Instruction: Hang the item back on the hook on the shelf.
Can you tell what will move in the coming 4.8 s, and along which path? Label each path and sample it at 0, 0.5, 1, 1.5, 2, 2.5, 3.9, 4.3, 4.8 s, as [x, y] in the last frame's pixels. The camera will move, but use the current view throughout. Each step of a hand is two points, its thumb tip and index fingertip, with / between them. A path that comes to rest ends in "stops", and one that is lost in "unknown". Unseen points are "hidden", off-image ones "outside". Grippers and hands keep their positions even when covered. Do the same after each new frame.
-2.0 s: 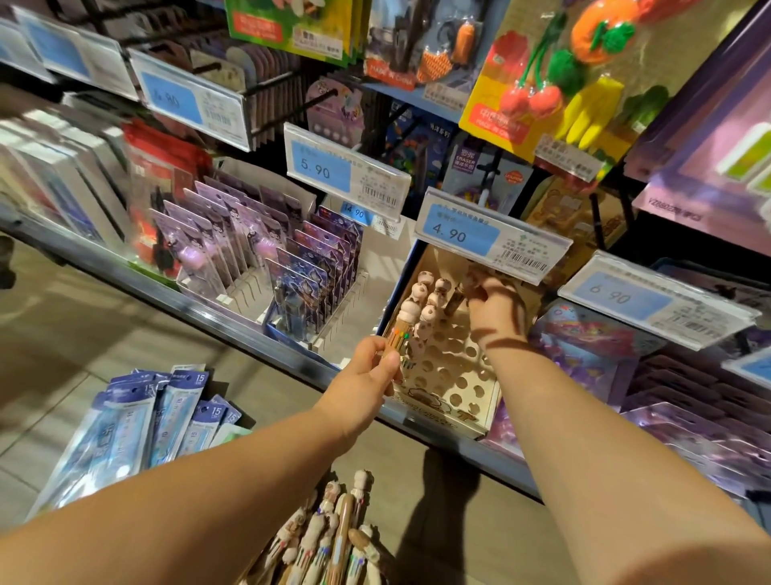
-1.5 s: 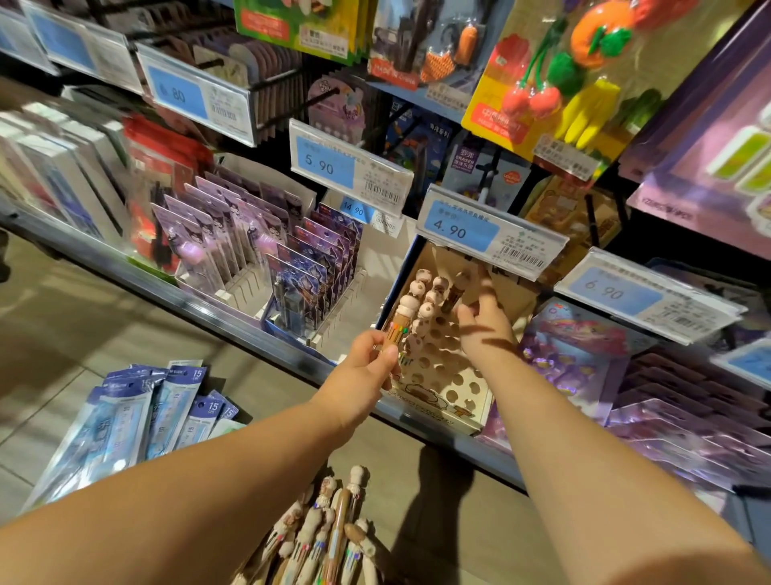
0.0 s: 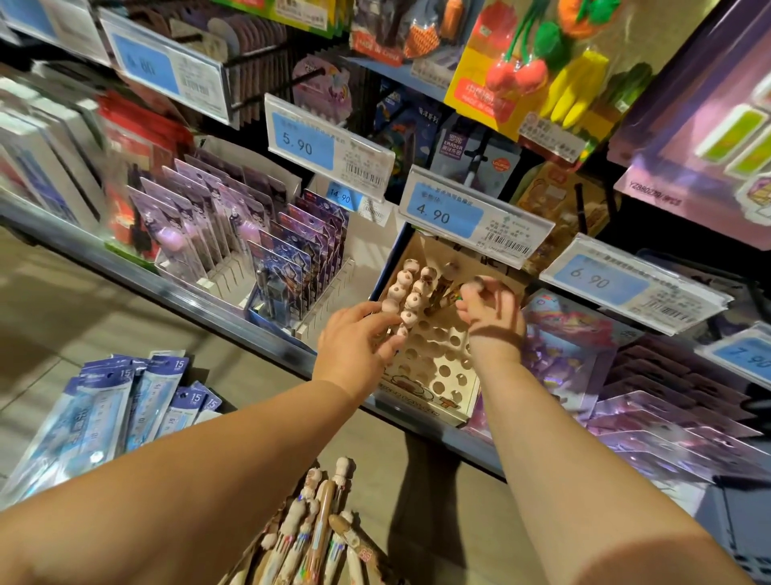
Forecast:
brown multicolor animal pen: [385, 316] [386, 311] [388, 311] [381, 323] [375, 336] stops
animal-topped multicolor pen: [467, 291] [439, 288] stops
brown multicolor animal pen: [360, 546] [360, 546] [360, 546] [360, 546] [360, 546] [351, 544] [360, 543] [357, 508] [348, 489]
white multicolor animal pen: [355, 568] [355, 568] [355, 568] [355, 568] [355, 568] [355, 568] outside outside outside
cream multicolor animal pen: hidden hidden hidden hidden hidden hidden [310, 571] [310, 571] [294, 565]
left hand: [399, 331]/[397, 312] [400, 333]/[401, 317] [401, 333]/[403, 319] [373, 350]/[391, 314] [304, 511]/[312, 492] [265, 532]/[289, 473] [251, 543]/[254, 470] [250, 542]/[253, 470] [247, 535]/[249, 463]
right hand: [468, 282]/[469, 285] [436, 273]/[427, 286] [444, 286]/[444, 289] [432, 332]/[432, 329] [355, 538]/[374, 520] [349, 556]/[364, 547] [308, 556]/[345, 546] [300, 535]/[344, 504] [288, 532]/[341, 477]

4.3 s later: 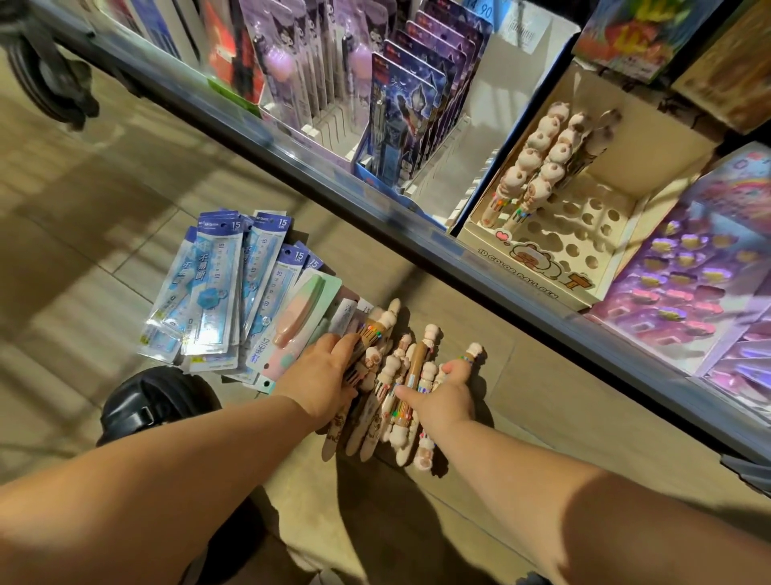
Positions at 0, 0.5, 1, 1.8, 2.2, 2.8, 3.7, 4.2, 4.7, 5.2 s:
brown multicolor animal pen: [465, 368] [458, 351] [452, 345] [454, 194] outside hidden hidden hidden hidden outside
white multicolor animal pen: [428, 440] [416, 425] [428, 426] [463, 309] [635, 249] hidden hidden hidden hidden hidden
cream multicolor animal pen: [416, 413] [408, 402] [414, 404] [439, 295] hidden hidden hidden hidden hidden hidden
white multicolor animal pen: [425, 352] [425, 352] [425, 352] [406, 190] [446, 37] outside outside outside outside [499, 108]
brown multicolor animal pen: [408, 394] [408, 394] [408, 394] [395, 272] [402, 165] [425, 173] [369, 120] [275, 36] [298, 148] [415, 253]
left hand: [356, 383]/[357, 324] [353, 377]/[353, 318] [363, 368]/[359, 312] [426, 205]/[441, 229] [499, 49]/[486, 153] [637, 58]/[568, 91] outside outside [393, 157]/[354, 79] [659, 284]/[577, 240]
right hand: [398, 387]/[439, 370] [388, 383]/[436, 347] [395, 380]/[435, 337] [388, 273]/[422, 179] [425, 174]/[475, 21] [472, 161]/outside [559, 20]/outside [556, 119]/outside [556, 171]/outside [568, 258]/[613, 47]

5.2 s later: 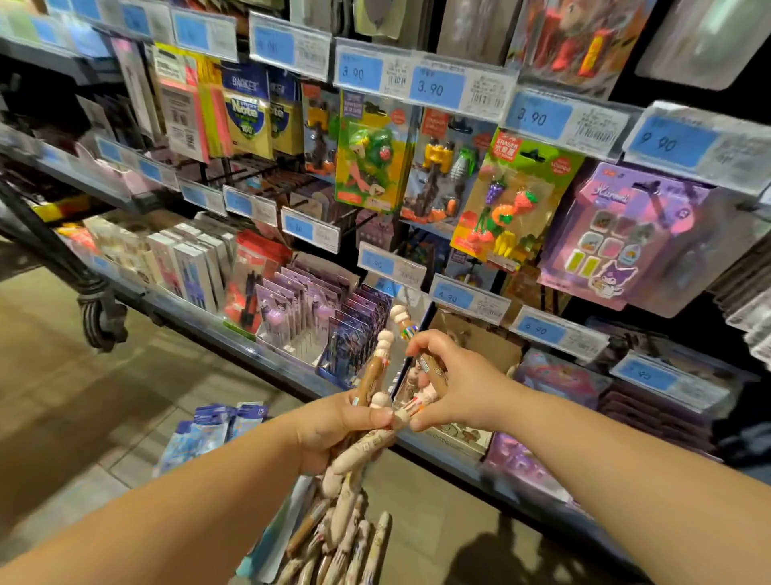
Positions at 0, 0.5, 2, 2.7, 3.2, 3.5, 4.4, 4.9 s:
brown multicolor animal pen: [422, 352] [439, 375] [477, 363] [461, 359] [457, 357] stops
white multicolor animal pen: [383, 434] [396, 456] [393, 410] [394, 410] [393, 408] [401, 414] [462, 366] [454, 371]
cream multicolor animal pen: [355, 470] [372, 495] [380, 444] [381, 443] [380, 442] [387, 448] [399, 466] [398, 458]
white multicolor animal pen: [375, 370] [370, 405] [363, 380] [365, 379] [363, 375] [373, 380] [382, 395] [377, 392]
brown multicolor animal pen: [351, 428] [360, 462] [367, 423] [367, 421] [366, 420] [372, 425] [384, 440] [380, 431]
left hand: [405, 430]/[396, 419] [406, 458]/[395, 445] [400, 406]/[390, 402] [401, 406]/[391, 399] [400, 404]/[387, 396] [408, 410]/[397, 400] [412, 412]/[405, 413] [403, 405]/[404, 405]
right hand: [405, 425]/[403, 355] [445, 388]/[431, 386] [482, 362]/[488, 352] [466, 356]/[468, 342] [462, 356]/[466, 346] [422, 369]/[416, 369] [469, 360]/[476, 352] [459, 364]/[461, 357]

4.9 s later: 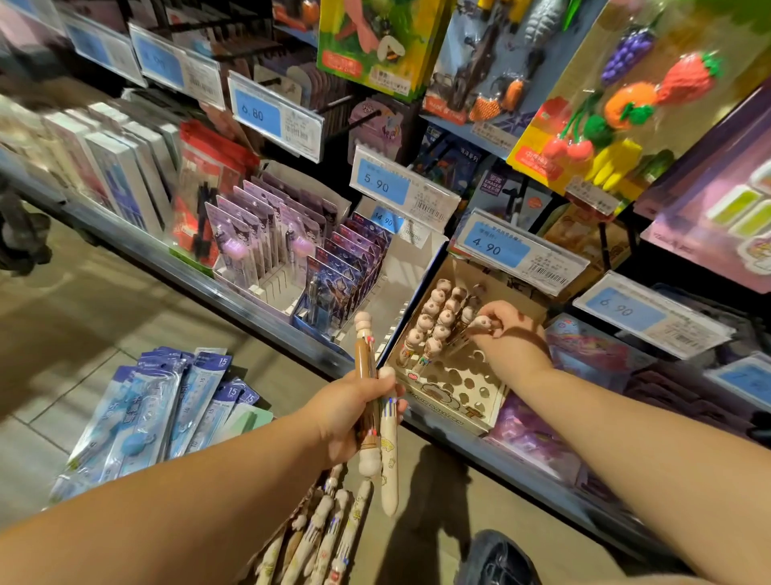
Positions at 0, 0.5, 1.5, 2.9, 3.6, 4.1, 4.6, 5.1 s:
cream multicolor animal pen: [388, 443] [400, 439] [469, 362] hidden [431, 353] stops
white multicolor animal pen: [366, 359] [376, 361] [380, 365] [411, 377] [469, 349] [444, 366] stops
brown multicolor animal pen: [367, 410] [373, 410] [376, 412] [388, 424] [384, 437] [397, 418] [418, 389] [504, 375]
left hand: [400, 381]/[399, 377] [411, 379]/[405, 380] [409, 386]/[409, 370] [429, 401]/[436, 390] [399, 391]/[403, 410] [394, 389]/[408, 394] [411, 379]/[431, 377] [414, 338]/[395, 330]
right hand: [472, 327]/[475, 318] [450, 344]/[461, 348] [471, 349]/[484, 307] [432, 343]/[424, 331] [473, 333]/[486, 318] [444, 362]/[445, 338] [431, 420]/[439, 391] [521, 378]/[522, 370]

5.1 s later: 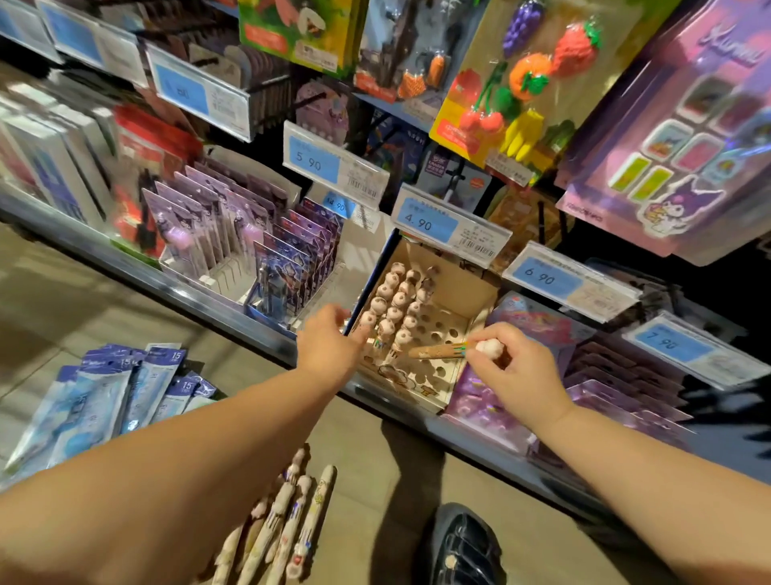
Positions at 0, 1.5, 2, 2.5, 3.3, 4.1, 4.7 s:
brown multicolor animal pen: [452, 351] [416, 354] stops
cream yellow-patterned animal pen: [311, 522] [311, 522] [311, 522] [305, 498] [305, 481] [324, 470] [312, 410]
cream multicolor animal pen: hidden [266, 533] [266, 533] [266, 533] [266, 533] [285, 508] [292, 443]
pair of cream animal pens: hidden hidden hidden hidden [284, 520] [306, 513] [286, 440]
left hand: [366, 321]/[349, 314] [313, 407]/[321, 360] [234, 518]/[244, 457] [235, 496]/[244, 450] [231, 489]/[240, 451] [249, 502]/[243, 484] [279, 463]/[274, 455]
right hand: [467, 353]/[467, 345] [371, 400]/[372, 390] [285, 526]/[314, 522] [257, 502]/[309, 502] [252, 495]/[305, 477] [273, 484]/[322, 466] [262, 431]/[300, 406]

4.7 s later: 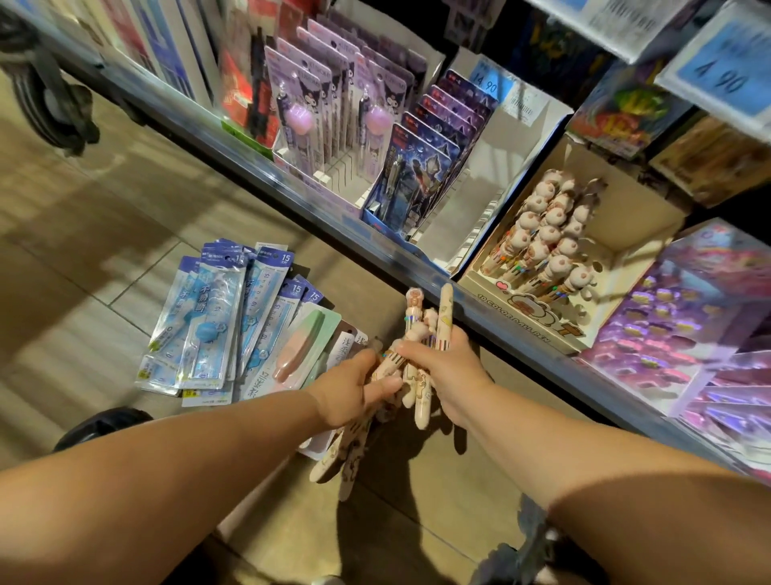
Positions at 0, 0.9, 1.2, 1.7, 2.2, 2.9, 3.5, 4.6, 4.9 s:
cream yellow-patterned animal pen: [442, 332] [533, 268] [581, 274] [643, 280] [645, 275] [602, 253] hidden [599, 260] [599, 260]
cream multicolor animal pen: [416, 362] [491, 288] [501, 293] [512, 289] [506, 275] [489, 267] [542, 274] [736, 236] [678, 238]
pair of cream animal pens: [407, 358] [486, 304] [501, 301] [507, 308] [504, 296] [486, 289] [526, 310] [519, 302] [519, 299]
left hand: [401, 379]/[390, 370] [537, 312]/[525, 302] [531, 308]/[522, 306] [523, 312]/[527, 323] [528, 299]/[528, 290] [512, 295]/[508, 286] [548, 324]/[552, 317] [550, 313]/[552, 310] [551, 312]/[548, 308]
right hand: [388, 346]/[416, 325] [514, 256]/[481, 261] [568, 272]/[542, 265] [676, 299]/[675, 316] [612, 278]/[640, 264] [589, 246]/[614, 232] [573, 246]/[560, 227] [712, 228]/[755, 239] [659, 235]/[678, 223]

